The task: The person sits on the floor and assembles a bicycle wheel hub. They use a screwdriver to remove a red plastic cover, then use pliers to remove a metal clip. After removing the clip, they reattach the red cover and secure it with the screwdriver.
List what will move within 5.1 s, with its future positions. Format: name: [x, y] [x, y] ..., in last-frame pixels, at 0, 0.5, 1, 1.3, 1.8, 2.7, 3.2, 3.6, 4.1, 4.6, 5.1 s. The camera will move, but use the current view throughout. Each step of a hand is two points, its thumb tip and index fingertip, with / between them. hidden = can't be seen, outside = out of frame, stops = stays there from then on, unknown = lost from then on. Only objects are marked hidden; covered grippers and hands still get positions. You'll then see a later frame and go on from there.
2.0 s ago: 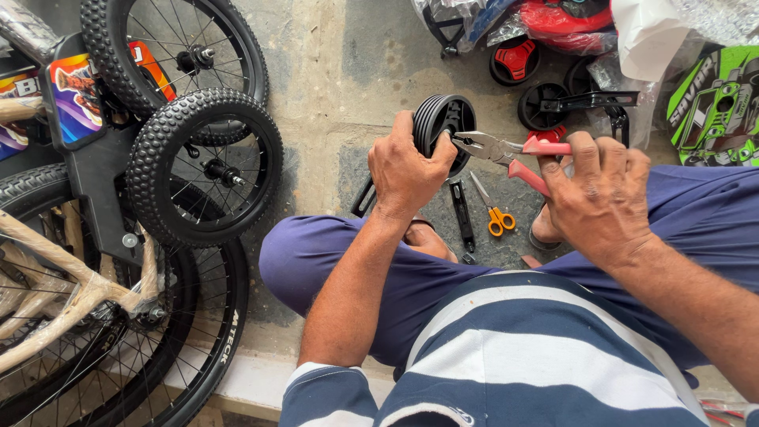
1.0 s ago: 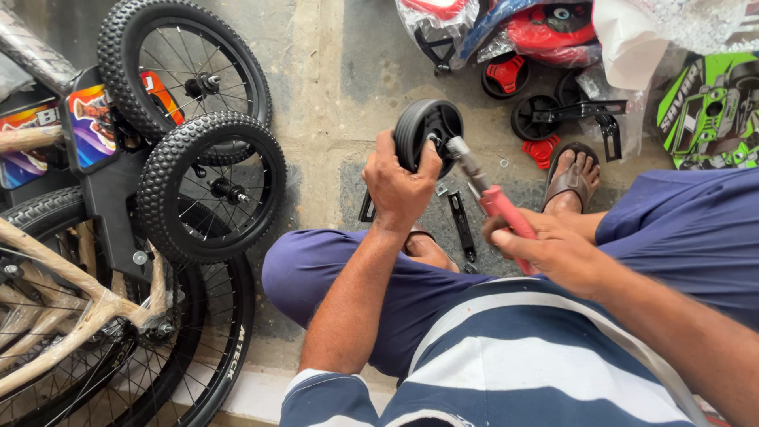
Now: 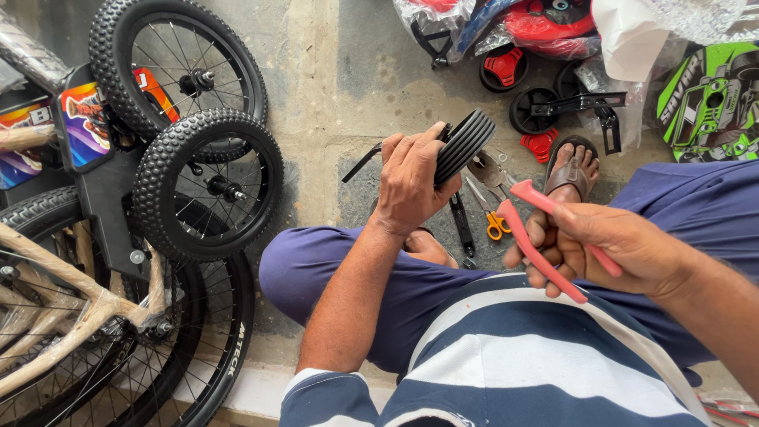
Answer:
black training wheel with metal bracket: [460, 147] [458, 146] [450, 137] [457, 145] [465, 155] [422, 136] [430, 134] [444, 149] [452, 151] [456, 149] [437, 139]
pliers with pink-red handles: [510, 195] [509, 197] [501, 200] [507, 199] [515, 209] [476, 170] [469, 183] stops
left hand: [455, 167]/[443, 142] [455, 162]/[440, 135] [447, 151]/[424, 130] [452, 161]/[437, 134] [457, 167]/[448, 141] [417, 137]/[406, 135] [421, 135]/[411, 134] [438, 150]/[431, 134] [447, 158]/[447, 126] [447, 155]/[437, 139] [432, 148]/[412, 134]
right hand: [561, 203]/[535, 239] [530, 246]/[521, 254] [545, 229]/[503, 220] [552, 216]/[518, 238] [536, 244]/[517, 240] [468, 188]/[485, 178] [476, 186]/[483, 167] unknown

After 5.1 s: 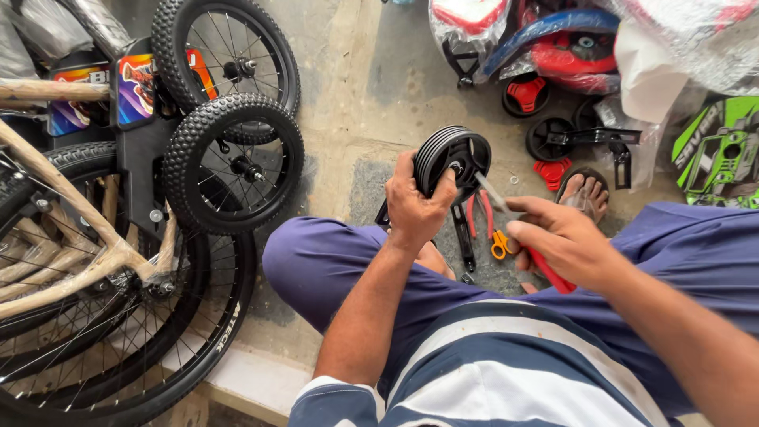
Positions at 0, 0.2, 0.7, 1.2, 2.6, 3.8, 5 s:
black training wheel with metal bracket: [453, 165] [451, 166] [468, 169] [473, 167] [439, 132] [451, 132] [459, 144]
pliers with pink-red handles: [478, 202] [478, 202] [478, 202] [478, 202] [478, 202] [521, 192] [559, 193]
red-handled screwdriver: [525, 237] [516, 238] [520, 232] [520, 220] [517, 201] [511, 217] [511, 217]
left hand: [448, 172]/[431, 157] [448, 170]/[431, 159] [467, 178]/[448, 159] [474, 178]/[456, 158] [428, 142]/[425, 130] [455, 145]/[436, 121] [472, 164]/[439, 134]
right hand: [513, 230]/[498, 210] [504, 226]/[485, 205] [511, 218]/[491, 199] [510, 222]/[502, 191] [513, 205]/[512, 201] [532, 220]/[519, 221] [553, 234]/[540, 229]

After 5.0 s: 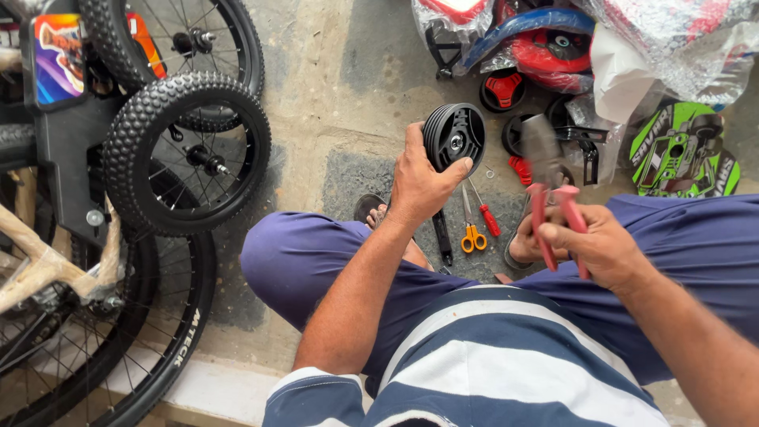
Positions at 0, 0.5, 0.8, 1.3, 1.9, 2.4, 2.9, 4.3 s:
black training wheel with metal bracket: [454, 139] [459, 147] [461, 149] [461, 152] [453, 150] [469, 159] [471, 161] [447, 135]
pliers with pink-red handles: [550, 192] [516, 175] [514, 176] [516, 181] [525, 179] [520, 195] [519, 200] [456, 211]
left hand: [467, 161]/[432, 128] [470, 168]/[441, 134] [470, 171]/[447, 134] [468, 175]/[448, 137] [465, 170]/[437, 138] [467, 181]/[455, 139] [469, 181]/[455, 139] [394, 120]/[429, 122]
right hand: [541, 232]/[526, 226] [532, 215]/[528, 176] [528, 217]/[525, 177] [538, 243]/[518, 189] [542, 227]/[527, 187] [531, 230]/[525, 215] [524, 231]/[522, 227] [511, 181]/[530, 165]

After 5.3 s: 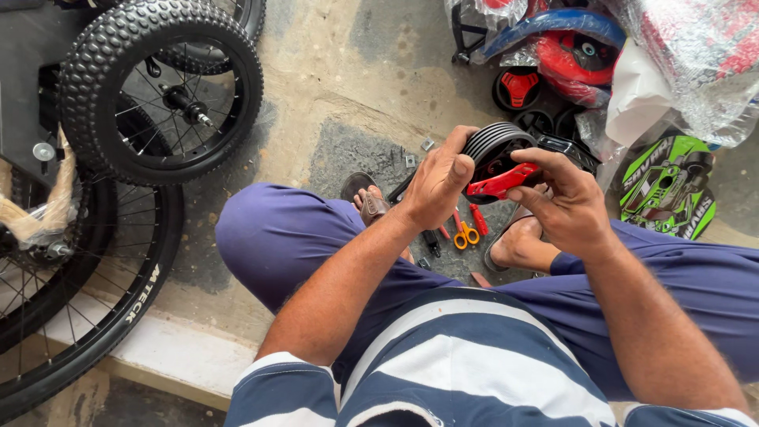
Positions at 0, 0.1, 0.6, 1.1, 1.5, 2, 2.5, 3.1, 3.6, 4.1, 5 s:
black training wheel with metal bracket: [499, 160] [500, 159] [505, 159] [511, 166] [516, 176] [505, 154] [504, 154] [502, 159] [504, 184] [496, 185] [475, 181]
red three-pronged hub cover: [503, 184] [504, 183] [509, 181] [519, 178] [517, 191] [509, 158] [507, 155] [503, 159] [511, 193] [504, 195] [478, 188]
left hand: [464, 161]/[481, 135] [466, 169]/[482, 136] [486, 197]/[494, 136] [509, 196]/[506, 142] [514, 202]/[509, 151] [509, 180]/[490, 132] [485, 183]/[482, 125] [492, 184]/[483, 131] [493, 205]/[494, 151] [495, 187]/[488, 160] [485, 163]/[471, 158]
right hand: [512, 193]/[515, 156] [512, 192]/[518, 157] [517, 189]/[527, 155] [527, 186]/[554, 158] [536, 174]/[542, 141] [517, 188]/[516, 156] [521, 174]/[519, 155] [516, 167]/[522, 158] [519, 166]/[519, 154] [512, 174]/[511, 152] [497, 183]/[495, 158]

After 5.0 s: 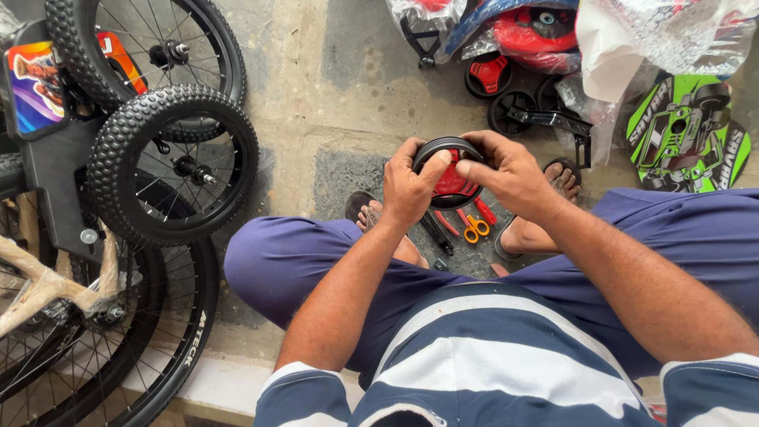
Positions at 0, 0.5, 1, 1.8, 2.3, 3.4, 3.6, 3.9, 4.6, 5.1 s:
black training wheel with metal bracket: [449, 171] [454, 174] [448, 149] [448, 125] [606, 138] [603, 184] stops
red-handled screwdriver: [479, 205] [479, 205] [479, 205] [479, 205] [479, 205] [479, 205] [479, 205] [479, 205] [457, 153] [459, 176]
red three-pronged hub cover: [452, 177] [457, 183] [452, 147] [446, 122] [592, 139] [602, 185] stops
black training wheel with red cover: [489, 74] [489, 74] [489, 74] [489, 74] [489, 74] [460, 75] [396, 84] [349, 114] [352, 112] [371, 151]
left hand: [444, 152]/[436, 151] [448, 156]/[437, 156] [437, 159]/[427, 125] [431, 151]/[416, 116] [430, 147]/[420, 132] [399, 131]/[394, 124] [379, 123]/[370, 117] [351, 120]/[370, 109] [354, 118]/[367, 89] [389, 150]/[385, 88]
right hand: [462, 168]/[457, 145] [461, 160]/[458, 146] [476, 165]/[469, 132] [464, 178]/[457, 165] [665, 152]/[666, 148] [457, 116]/[464, 105] [412, 126]/[415, 113] [408, 140]/[403, 129] [454, 159]/[456, 150] [459, 184]/[454, 171]

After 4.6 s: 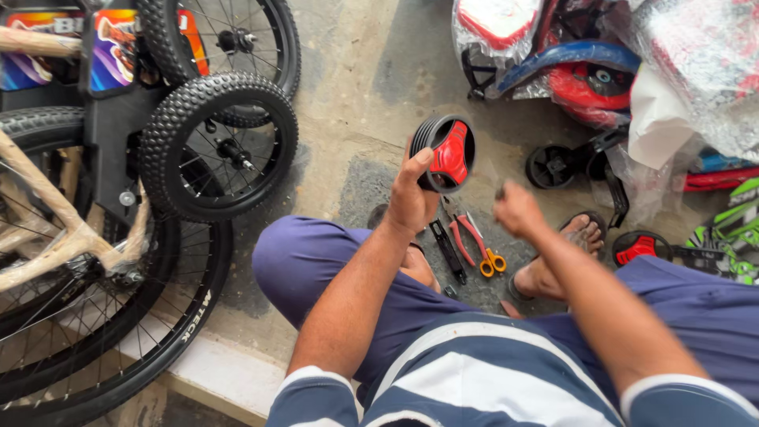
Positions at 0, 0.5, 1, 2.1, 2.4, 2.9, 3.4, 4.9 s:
red-handled screwdriver: [503, 196] [518, 221] [511, 226] [518, 229] [506, 227] [529, 218] [521, 223] [545, 220]
black training wheel with red cover: [444, 153] [471, 234] [506, 250] [509, 261] [508, 255] [539, 262] [534, 266] [512, 284]
left hand: [425, 150]/[440, 123] [458, 190]/[462, 128] [477, 208]/[467, 148] [457, 194]/[466, 154] [446, 189]/[464, 151] [471, 207]/[467, 152] [483, 201]/[477, 159] [498, 221]/[492, 158]
right hand: [497, 200]/[500, 192] [514, 233]/[510, 219] [520, 245]/[507, 224] [501, 232]/[508, 228] [498, 232]/[502, 227] [521, 221]/[524, 211] [515, 227]/[516, 227] [535, 218]/[545, 213]

